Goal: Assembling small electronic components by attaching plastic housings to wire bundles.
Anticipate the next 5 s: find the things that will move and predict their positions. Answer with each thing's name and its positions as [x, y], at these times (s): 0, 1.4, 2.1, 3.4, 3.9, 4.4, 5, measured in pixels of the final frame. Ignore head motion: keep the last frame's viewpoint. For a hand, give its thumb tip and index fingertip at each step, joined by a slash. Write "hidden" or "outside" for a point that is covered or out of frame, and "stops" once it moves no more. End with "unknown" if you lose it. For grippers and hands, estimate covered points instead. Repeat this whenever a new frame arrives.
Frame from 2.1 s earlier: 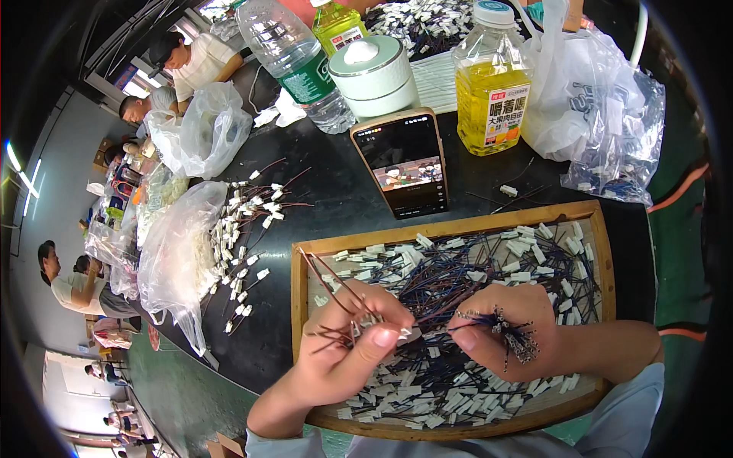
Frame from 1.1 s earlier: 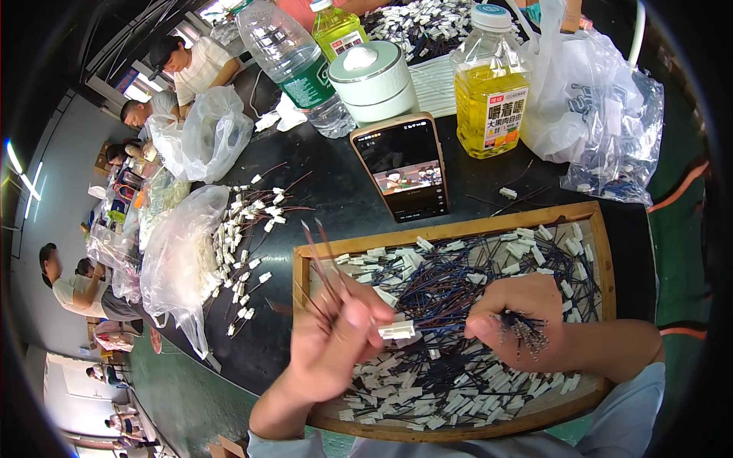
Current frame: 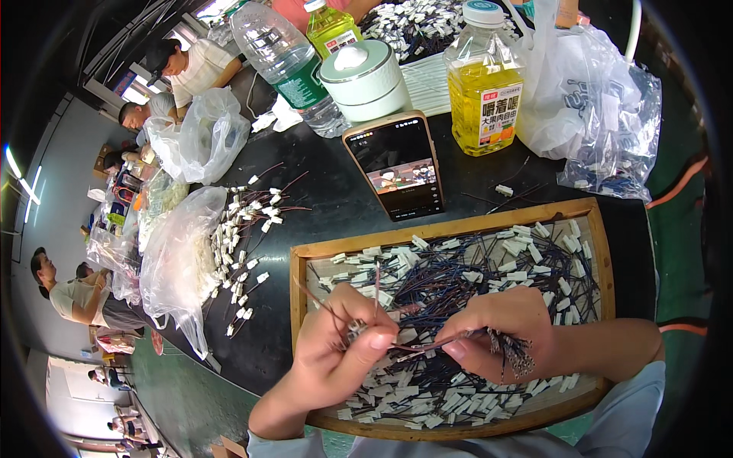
bundle of blue wires with metal terminals: [507, 347] [473, 356] [518, 304] [499, 284] [501, 299] [498, 340] [499, 340]
bunch of brown wires with white housings: [356, 326] [382, 357] [330, 322] [298, 296] [322, 283] [345, 331] [344, 340]
left hand: [385, 333]/[372, 331] [419, 353]/[422, 332] [370, 318]/[369, 301] [284, 271]/[302, 290] [312, 264]/[338, 264] [368, 331]/[381, 314] [377, 331]/[371, 318]
right hand: [446, 350]/[452, 338] [467, 362]/[436, 340] [460, 309]/[461, 299] [449, 316]/[456, 288] [465, 301]/[456, 293] [460, 353]/[458, 339] [461, 354]/[460, 338]

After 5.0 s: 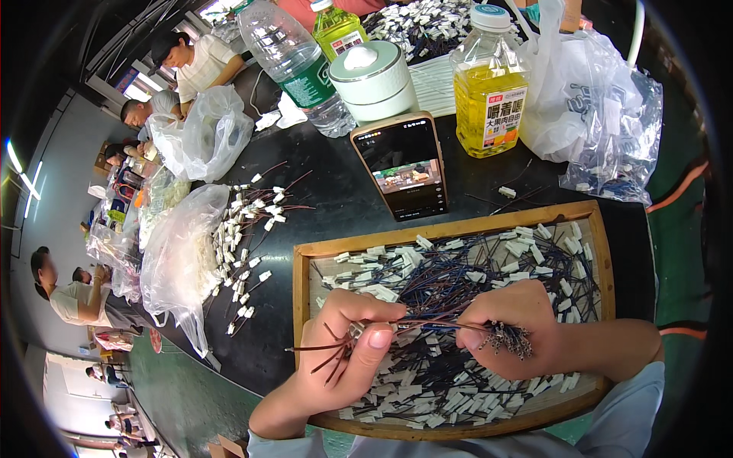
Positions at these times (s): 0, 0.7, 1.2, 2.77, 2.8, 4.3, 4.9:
bundle of blue wires with metal terminals: [504, 337] [516, 319] [509, 323] [568, 403] [567, 403] [496, 306] [513, 331]
bunch of brown wires with white housings: [352, 335] [386, 351] [402, 361] [281, 286] [281, 285] [335, 284] [385, 331]
left hand: [386, 327]/[378, 314] [425, 350]/[410, 323] [435, 350]/[420, 331] [297, 265]/[324, 275] [296, 267]/[324, 276] [338, 283]/[362, 269] [402, 339]/[412, 319]
right hand: [466, 351]/[466, 334] [458, 342]/[454, 326] [452, 348]/[445, 337] [548, 440]/outside [548, 438]/outside [471, 328]/[466, 314] [451, 352]/[452, 335]

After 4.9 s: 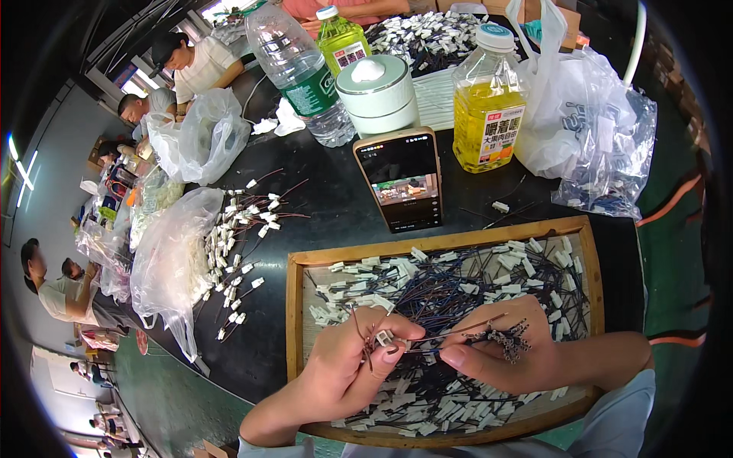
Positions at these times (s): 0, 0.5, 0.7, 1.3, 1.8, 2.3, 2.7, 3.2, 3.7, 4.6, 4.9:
bundle of blue wires with metal terminals: [506, 340] [501, 341] [490, 346] [521, 327] [516, 305] [510, 341] [493, 357] [505, 326] [512, 320] [487, 381] [466, 400]
bunch of brown wires with white housings: [381, 340] [406, 355] [417, 357] [360, 316] [338, 302] [367, 345] [404, 360] [319, 310] [339, 302] [402, 361] [432, 371]
left hand: [398, 348]/[408, 328] [412, 352]/[420, 335] [414, 362]/[427, 336] [370, 318]/[374, 284] [353, 307]/[357, 274] [395, 347]/[405, 330] [417, 358]/[428, 344] [299, 282]/[333, 308] [308, 275]/[343, 274] [414, 373]/[402, 342] [429, 383]/[424, 355]
right hand: [446, 361]/[447, 344] [448, 363]/[450, 354] [444, 366]/[442, 355] [461, 329]/[456, 314] [474, 322]/[475, 295] [454, 352]/[455, 335] [446, 368]/[443, 351] [455, 341]/[465, 335] [472, 322]/[474, 317] [458, 383]/[447, 365] [458, 393]/[436, 370]

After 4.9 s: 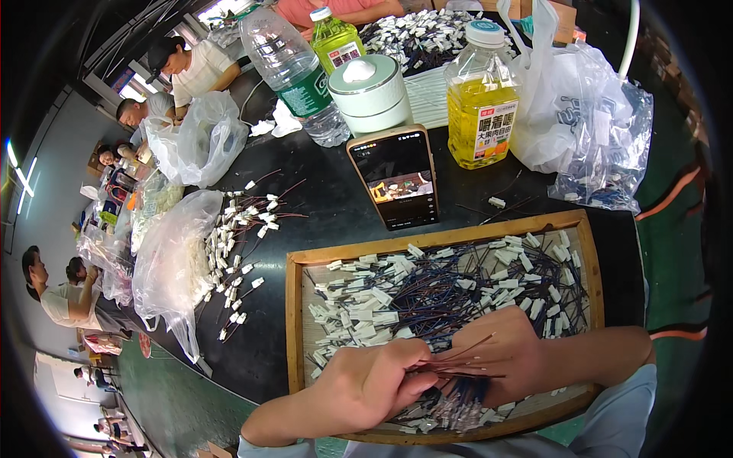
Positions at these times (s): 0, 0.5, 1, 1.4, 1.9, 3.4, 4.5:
bundle of blue wires with metal terminals: [464, 395] [491, 351] [498, 347] [499, 363] [494, 348] [498, 330] [515, 325]
bunch of brown wires with white housings: [429, 366] [305, 295] [361, 318] [389, 349] [415, 373] [387, 324] [374, 342]
left hand: [427, 378]/[421, 350] [290, 295]/[319, 292] [352, 316]/[368, 308] [390, 354]/[387, 338] [425, 366]/[422, 353] [375, 333]/[392, 299] [388, 346]/[388, 318]
right hand: [457, 388]/[433, 365] [450, 351]/[454, 341] [454, 342]/[460, 319] [449, 366]/[448, 348] [439, 365]/[435, 356] [451, 343]/[456, 327] [459, 328]/[462, 324]

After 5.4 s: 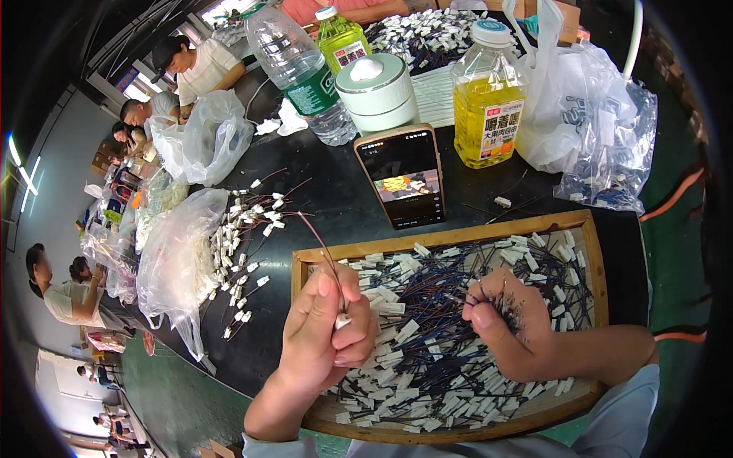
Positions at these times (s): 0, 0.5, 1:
bundle of blue wires with metal terminals: [504, 310] [503, 336] [511, 333]
bunch of brown wires with white housings: [341, 309] [394, 332] [405, 346]
left hand: [316, 281]/[355, 288] [375, 329]/[410, 290] [395, 351]/[424, 305]
right hand: [470, 319]/[467, 306] [454, 348]/[459, 328] [462, 355]/[461, 340]

